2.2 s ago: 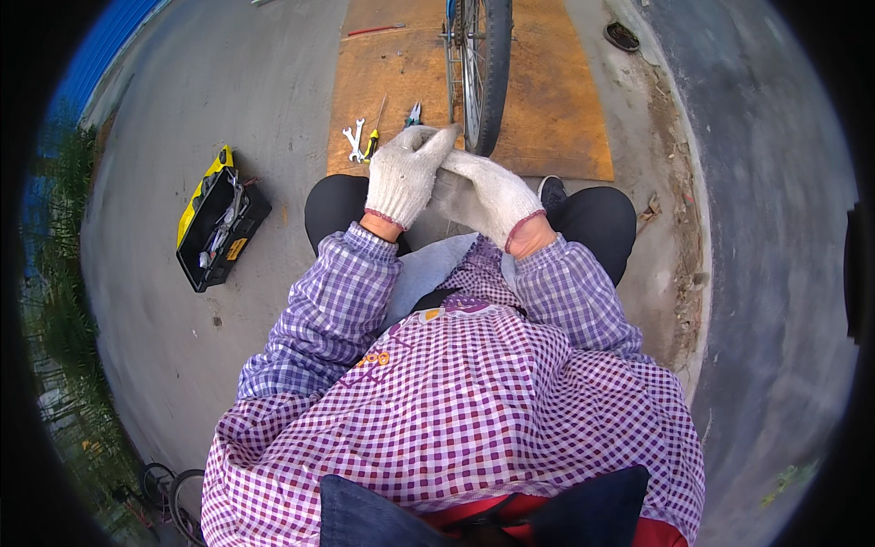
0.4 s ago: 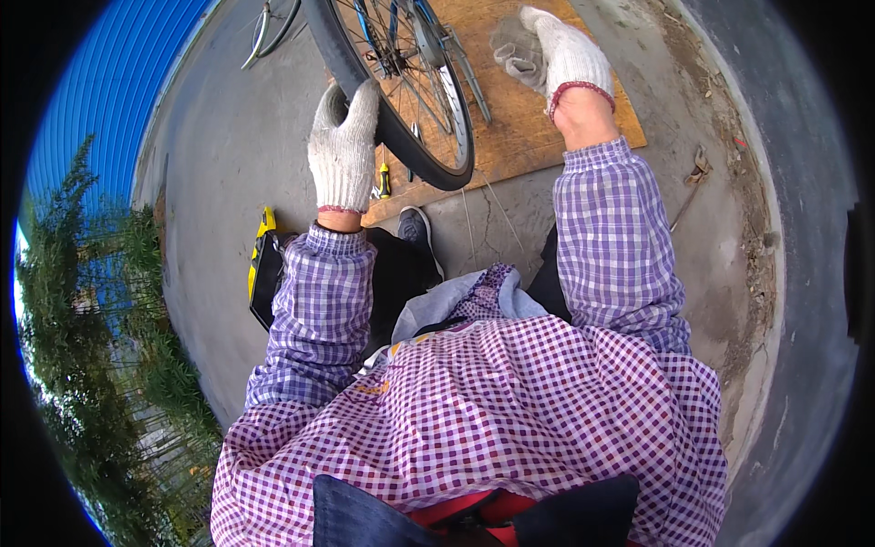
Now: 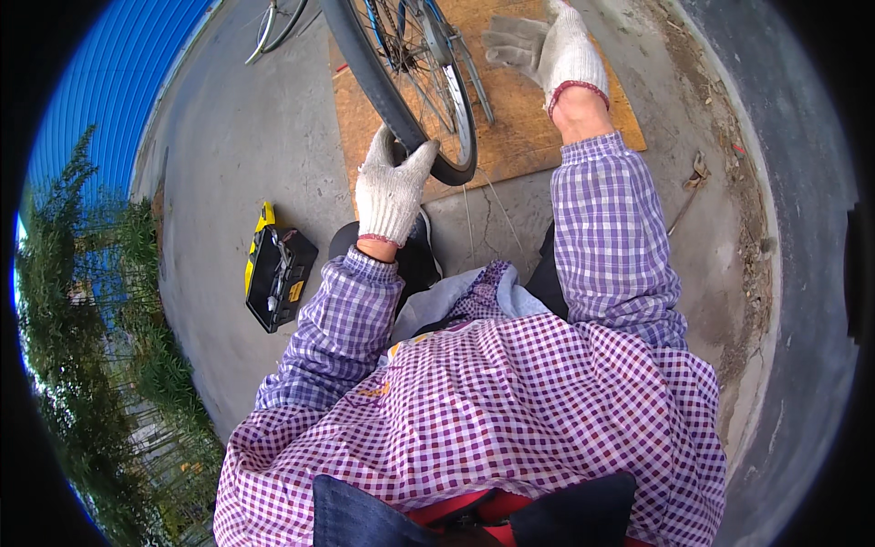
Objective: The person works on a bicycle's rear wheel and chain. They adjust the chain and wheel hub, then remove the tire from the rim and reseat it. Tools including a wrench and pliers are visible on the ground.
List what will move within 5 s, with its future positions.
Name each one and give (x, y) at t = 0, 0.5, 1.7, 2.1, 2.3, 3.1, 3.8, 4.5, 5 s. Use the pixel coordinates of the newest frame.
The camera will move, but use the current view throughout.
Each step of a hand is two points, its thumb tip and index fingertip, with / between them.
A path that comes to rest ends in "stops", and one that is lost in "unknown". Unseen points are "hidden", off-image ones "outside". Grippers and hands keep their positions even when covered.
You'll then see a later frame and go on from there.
bicycle rear wheel with black tire: (407, 68) (416, 81) (396, 86) (384, 81) (372, 83) (361, 88) (379, 59) (364, 31) (352, 28)
left hand: (431, 145)/(411, 132) (439, 153)/(426, 148) (412, 148)/(402, 145) (429, 167)/(409, 151) (419, 167)/(399, 150) (390, 156)/(377, 133) (387, 121)/(386, 104) (373, 113)/(369, 96) (367, 124)/(361, 109)
right hand: outside/(508, 17) (529, 32)/(522, 31) (477, 58)/(478, 69) (451, 47)/(452, 48) (438, 48)/(435, 56) (396, 96)/(402, 90) (386, 74)/(381, 67) (350, 73)/(367, 66) (336, 74)/(361, 67)

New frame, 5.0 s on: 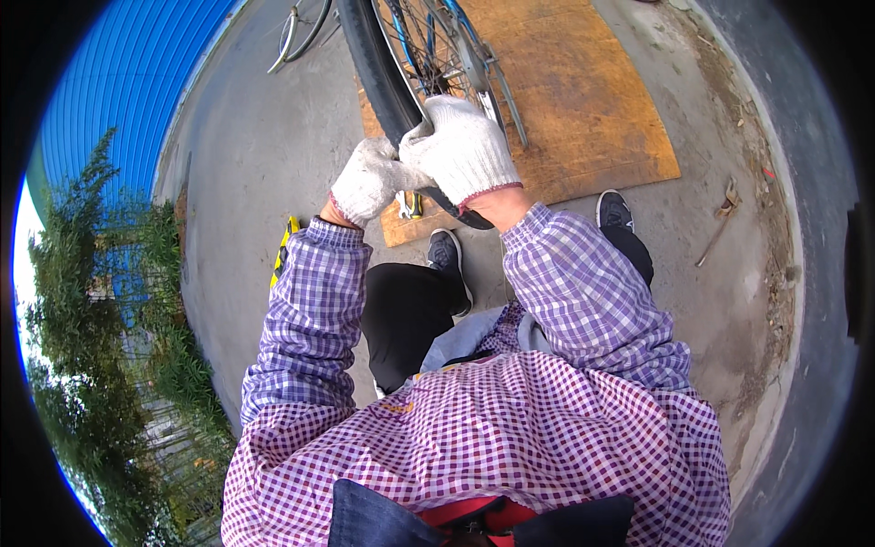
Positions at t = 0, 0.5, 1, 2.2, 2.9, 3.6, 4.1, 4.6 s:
bicycle rear wheel with black tire: (421, 89) (423, 99) (443, 108) (402, 94) (347, 111) (327, 102) (343, 96) (356, 92)
left hand: (429, 174)/(424, 160) (428, 175)/(428, 160) (446, 169)/(442, 153) (388, 125)/(383, 125) (340, 145)/(344, 127) (329, 144)/(337, 132) (296, 117)/(306, 109) (312, 83)/(337, 88)
right hand: (410, 131)/(429, 127) (413, 117)/(425, 118) (449, 97)/(443, 114) (396, 88)/(402, 106) (370, 96)/(379, 117) (353, 138)/(357, 123) (347, 110)/(361, 119) (322, 139)/(355, 145)

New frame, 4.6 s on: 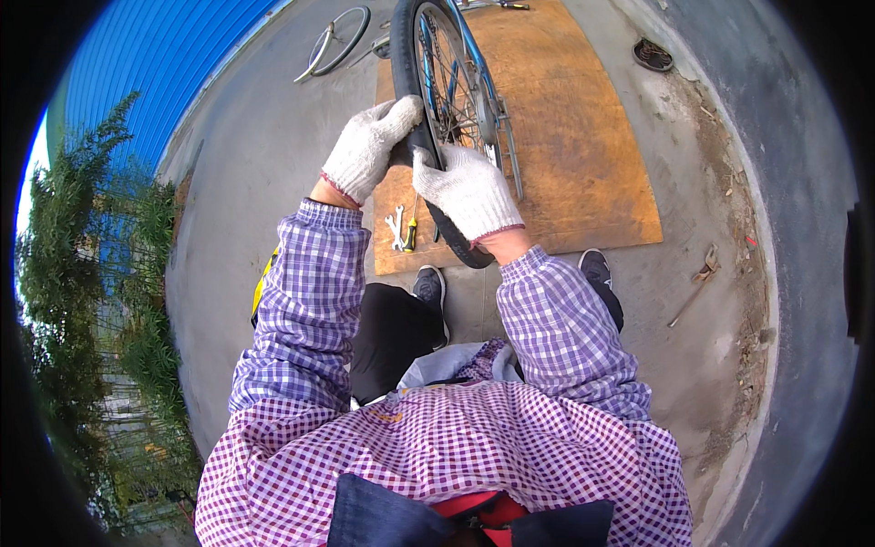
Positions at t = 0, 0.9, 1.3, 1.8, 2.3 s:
bicycle rear wheel with black tire: (444, 126) (477, 129) (441, 100) (415, 100) (432, 104)
left hand: (409, 105)/(422, 114) (404, 59)/(416, 76) (382, 43)/(390, 58) (357, 79)/(376, 84) (389, 148)/(384, 141)
right hand: (411, 158)/(429, 171) (428, 174)/(457, 185) (390, 143)/(419, 159) (426, 109)/(438, 124) (463, 131)/(469, 141)

